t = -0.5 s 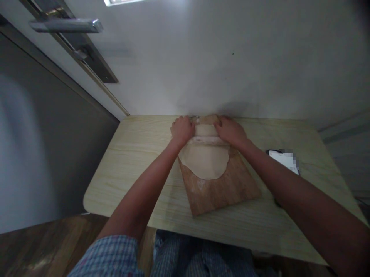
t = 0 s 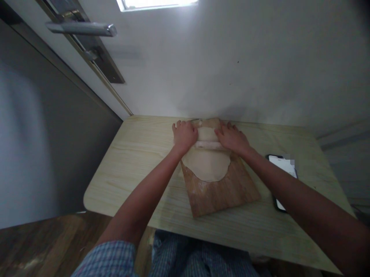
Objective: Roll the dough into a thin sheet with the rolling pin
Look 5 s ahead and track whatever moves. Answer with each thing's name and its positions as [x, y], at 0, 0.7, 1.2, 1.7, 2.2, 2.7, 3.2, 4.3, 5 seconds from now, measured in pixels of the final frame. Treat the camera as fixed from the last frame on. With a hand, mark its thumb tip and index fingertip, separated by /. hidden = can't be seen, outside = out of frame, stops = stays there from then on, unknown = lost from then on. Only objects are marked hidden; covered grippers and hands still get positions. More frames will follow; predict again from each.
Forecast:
wooden rolling pin: [208, 145] [208, 148] [205, 148] [205, 152] [205, 156] [204, 152] [205, 146] stops
left hand: [194, 128]/[190, 127] [206, 149]/[206, 135] [203, 143]/[206, 132] [197, 142]/[198, 130] [195, 151]/[198, 136] [195, 140]/[194, 129] [193, 130]/[187, 121] [193, 136]/[189, 124] [194, 132]/[190, 119]
right hand: [216, 130]/[221, 124] [210, 144]/[206, 134] [209, 146]/[205, 134] [209, 153]/[206, 138] [209, 160]/[204, 146] [208, 149]/[204, 138] [209, 139]/[205, 130] [208, 141]/[204, 133] [209, 136]/[208, 128]

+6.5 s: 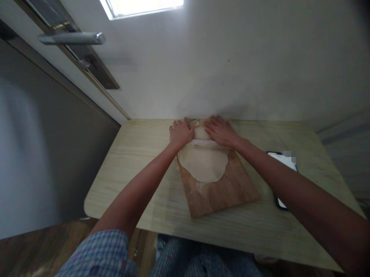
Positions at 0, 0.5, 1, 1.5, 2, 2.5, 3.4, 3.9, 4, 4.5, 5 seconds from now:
wooden rolling pin: [204, 143] [204, 147] [205, 155] [206, 163] [206, 148] [205, 143] [206, 157] [206, 167] [206, 170] [206, 180] [206, 185]
left hand: [191, 127]/[186, 119] [192, 133]/[187, 121] [192, 149]/[188, 136] [191, 161]/[187, 151] [193, 135]/[187, 127] [194, 124]/[188, 121] [196, 153]/[192, 142] [195, 172]/[193, 160] [196, 177]/[193, 162] [194, 199]/[194, 179] [184, 209]/[189, 194]
right hand: [205, 129]/[205, 124] [205, 136]/[204, 128] [207, 151]/[205, 141] [207, 165]/[207, 152] [205, 138]/[206, 132] [205, 126]/[207, 126] [205, 155]/[204, 145] [205, 173]/[205, 158] [206, 177]/[205, 161] [211, 196]/[207, 178] [212, 187]/[207, 177]

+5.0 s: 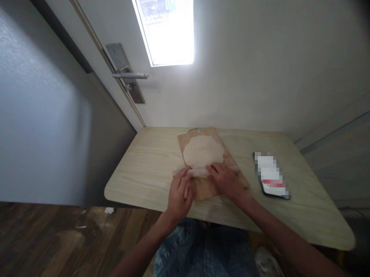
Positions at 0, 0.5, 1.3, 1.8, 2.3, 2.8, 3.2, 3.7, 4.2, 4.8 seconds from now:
wooden rolling pin: [206, 172] [229, 160] [233, 163] [239, 164] [237, 163] stops
flat sheet of dough: [203, 154] [204, 155] [205, 149] [211, 158] [210, 161] [206, 154] [206, 152] [206, 154] stops
left hand: [189, 187]/[193, 174] [190, 171]/[189, 167] [194, 143]/[193, 142] [218, 174]/[222, 170] [221, 183]/[222, 165] [226, 161]/[216, 148] [217, 159]/[213, 146] [215, 157]/[215, 145] [215, 154]/[214, 143] [209, 145]/[210, 135]
right hand: [210, 176]/[207, 169] [228, 158]/[228, 162] [233, 162]/[230, 165] [240, 161]/[236, 165] [239, 161]/[236, 165] [237, 161]/[235, 162] stops

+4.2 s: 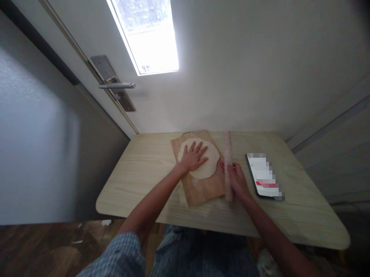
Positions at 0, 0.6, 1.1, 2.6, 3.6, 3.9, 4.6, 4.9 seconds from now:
wooden rolling pin: [228, 165] [228, 166] [229, 167] [213, 151] [207, 159] [207, 159] [208, 159] [209, 156]
flat sheet of dough: [199, 158] [197, 158] [193, 156] [196, 168] [198, 168] stops
left hand: [208, 158]/[207, 147] [202, 148]/[203, 138] [191, 142]/[190, 143] [178, 163]/[174, 167] [192, 151]/[192, 147] [196, 146]/[192, 143] [199, 147]/[198, 141] [199, 141]/[198, 140]
right hand: [228, 163]/[226, 165] [228, 164]/[225, 165] [229, 163]/[227, 165] [214, 157]/[214, 154] [217, 150]/[218, 151] [213, 149]/[219, 153] [212, 150]/[214, 143] [212, 145]/[215, 138]

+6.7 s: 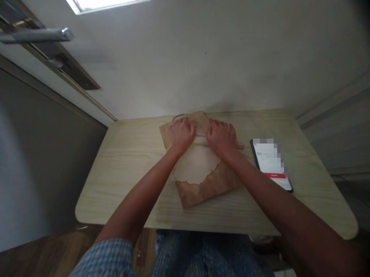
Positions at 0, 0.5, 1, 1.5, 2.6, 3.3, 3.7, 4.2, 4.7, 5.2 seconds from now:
wooden rolling pin: [206, 142] [206, 136] [205, 133] [204, 134] [204, 138] [205, 132] [204, 128] [202, 127] [201, 133] [201, 139]
left hand: [190, 125]/[188, 122] [192, 116]/[190, 122] [192, 108]/[189, 115] [191, 114]/[189, 117] [190, 130]/[186, 122] [192, 113]/[188, 117] [192, 106]/[190, 112] [191, 110]/[189, 115] [191, 123]/[188, 123] [191, 134]/[184, 136]
right hand: [210, 128]/[210, 121] [209, 120]/[210, 122] [209, 114]/[211, 116] [208, 116]/[210, 119] [208, 136]/[209, 127] [209, 119]/[210, 120] [209, 112]/[210, 115] [206, 115]/[207, 118] [203, 129]/[204, 127] [203, 146]/[202, 135]

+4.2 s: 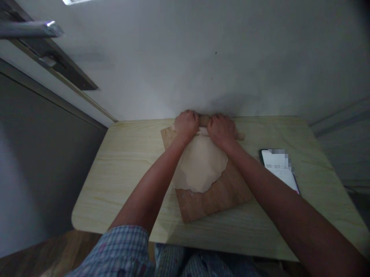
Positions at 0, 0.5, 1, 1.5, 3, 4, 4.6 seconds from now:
wooden rolling pin: [207, 132] [206, 139] [205, 146] [207, 143] [206, 132] [206, 140] [205, 152]
left hand: [195, 113]/[193, 118] [195, 129]/[191, 128] [195, 141]/[187, 141] [195, 134]/[192, 121] [196, 112]/[193, 117] [195, 135]/[192, 131] [195, 151]/[188, 138]
right hand: [211, 120]/[212, 122] [208, 135]/[209, 132] [207, 154]/[207, 142] [211, 139]/[213, 128] [212, 118]/[212, 117] [208, 141]/[208, 129] [209, 158]/[207, 145]

